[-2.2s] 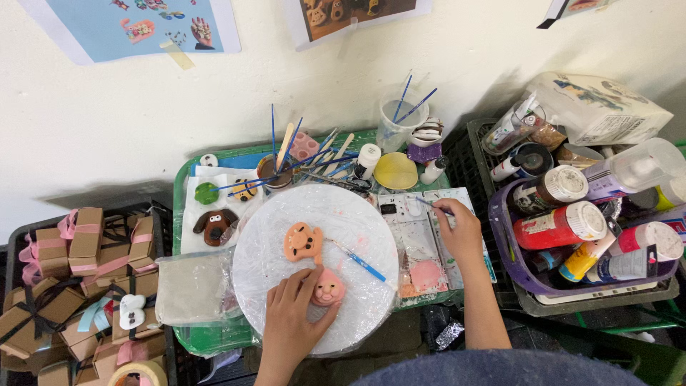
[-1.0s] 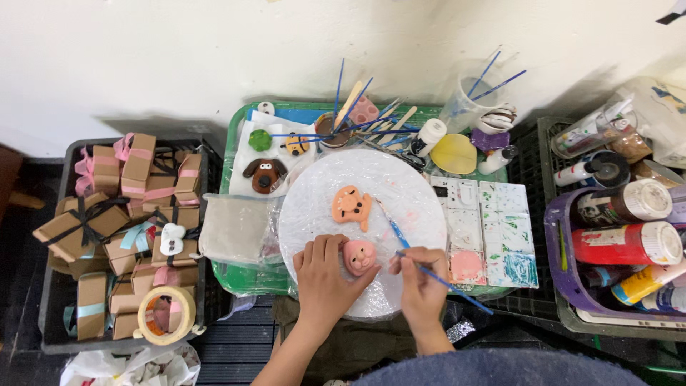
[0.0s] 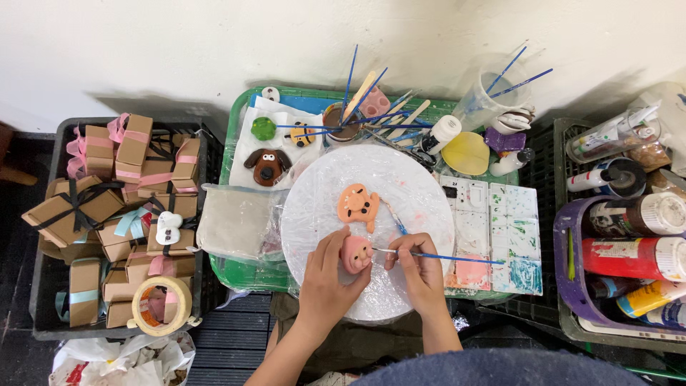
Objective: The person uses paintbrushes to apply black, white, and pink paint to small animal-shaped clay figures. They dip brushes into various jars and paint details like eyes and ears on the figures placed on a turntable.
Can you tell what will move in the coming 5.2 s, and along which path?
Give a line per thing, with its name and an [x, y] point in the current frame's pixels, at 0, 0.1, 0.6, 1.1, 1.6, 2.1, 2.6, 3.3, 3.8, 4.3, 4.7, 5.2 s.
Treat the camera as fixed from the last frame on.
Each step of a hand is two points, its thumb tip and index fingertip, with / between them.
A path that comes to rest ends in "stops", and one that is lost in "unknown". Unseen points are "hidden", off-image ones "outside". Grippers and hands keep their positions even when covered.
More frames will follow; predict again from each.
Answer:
thin blue paintbrush: [437, 256] [437, 255] [434, 253] [433, 253] [435, 255] [434, 253] [435, 254] [434, 254] [434, 254] [433, 253] [440, 252] [463, 238]

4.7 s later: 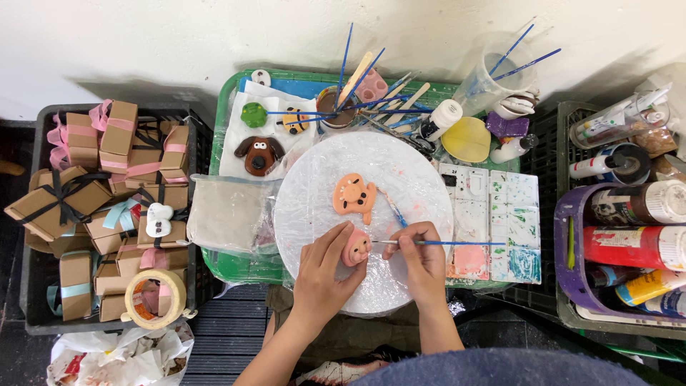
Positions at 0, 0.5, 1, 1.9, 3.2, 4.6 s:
thin blue paintbrush: [438, 242] [462, 229] [367, 97] [491, 185] [487, 187] [496, 198]
right hand: [404, 238]/[404, 237] [438, 222]/[434, 220] [344, 110]/[357, 109] [469, 179]/[475, 180] [464, 184]/[470, 181] [474, 192]/[481, 190]

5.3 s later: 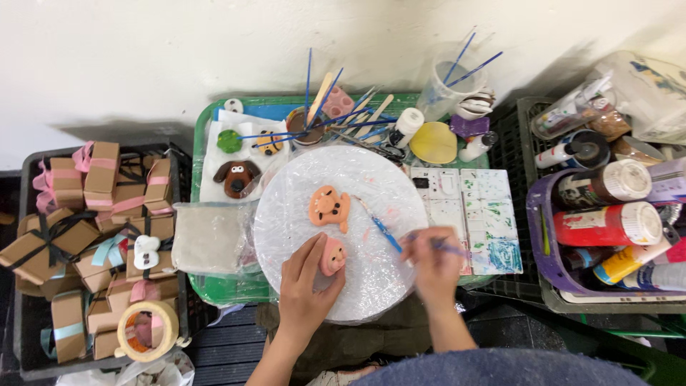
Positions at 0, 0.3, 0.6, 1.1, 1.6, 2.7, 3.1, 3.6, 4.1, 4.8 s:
thin blue paintbrush: [446, 248] [409, 260] [406, 262] [484, 254] [486, 203] [465, 181] [489, 185] [414, 274] [405, 260] [408, 260]
right hand: [418, 236]/[419, 237] [378, 254]/[378, 250] [377, 257]/[378, 251] [451, 232]/[452, 234] [459, 195]/[461, 194] [441, 179]/[447, 176] [459, 172]/[460, 172] [378, 261]/[381, 258] [372, 255]/[373, 253] [372, 256]/[374, 253]

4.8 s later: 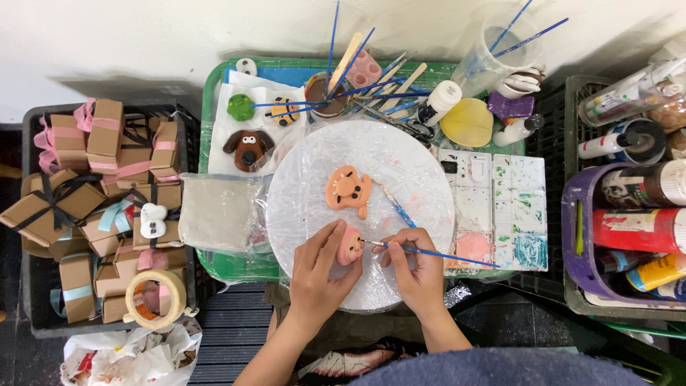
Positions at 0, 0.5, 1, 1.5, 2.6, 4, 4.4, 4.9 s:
thin blue paintbrush: [430, 253] [429, 253] [428, 253] [428, 253] [434, 253] [428, 225] stops
right hand: [392, 245]/[393, 242] [390, 245]/[392, 242] [390, 245]/[391, 242] [389, 245]/[392, 244] [397, 244]/[399, 240] [383, 230]/[382, 233] stops

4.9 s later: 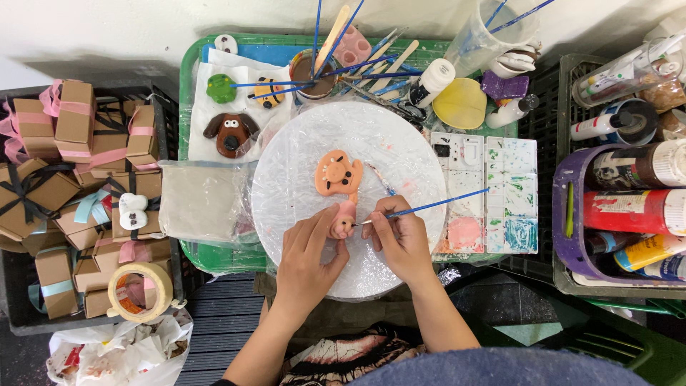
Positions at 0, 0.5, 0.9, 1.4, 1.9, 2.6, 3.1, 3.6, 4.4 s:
pink clay animal figure: [343, 221] [343, 220] [342, 221] [342, 221] [336, 216] [353, 224] [357, 238] [350, 238] [349, 235]
thin blue paintbrush: [422, 207] [422, 207] [422, 207] [421, 206] [436, 204] [432, 221] [435, 203] [435, 205] [427, 208]
left hand: [341, 244]/[334, 207] [340, 243]/[333, 206] [340, 243]/[333, 206] [339, 242]/[333, 206] [337, 240]/[322, 204] [358, 253]/[336, 202] [367, 267]/[347, 218] [351, 264]/[348, 216] [342, 255]/[349, 213]
right hand: [375, 214]/[375, 216] [375, 213]/[375, 216] [375, 213]/[375, 216] [376, 212]/[375, 216] [398, 207]/[395, 208] [390, 217]/[389, 214] [392, 211]/[389, 214] [395, 213]/[391, 217] [382, 221]/[381, 222]

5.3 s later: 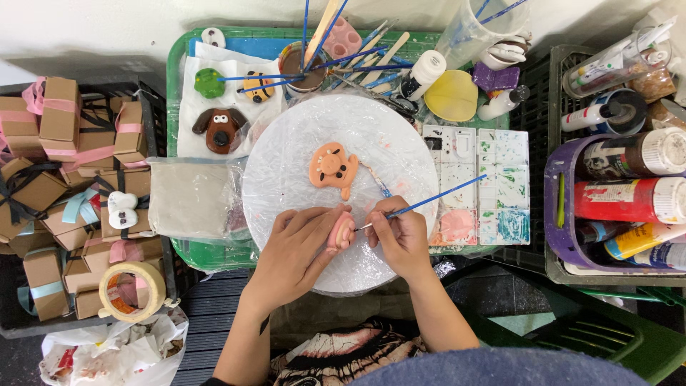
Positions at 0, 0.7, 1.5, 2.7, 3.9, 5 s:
thin blue paintbrush: [420, 203] [422, 204] [422, 279] [417, 277] [421, 213] [424, 219]
left hand: [339, 250]/[343, 207] [338, 253]/[342, 210] [344, 250]/[340, 209] [343, 251]/[341, 209] [337, 256]/[340, 214] [335, 252]/[334, 220]
right hand: [375, 216]/[374, 218] [376, 217]/[375, 219] [373, 247]/[380, 245] [368, 246]/[373, 247] [374, 226]/[376, 229] [371, 227]/[375, 228]

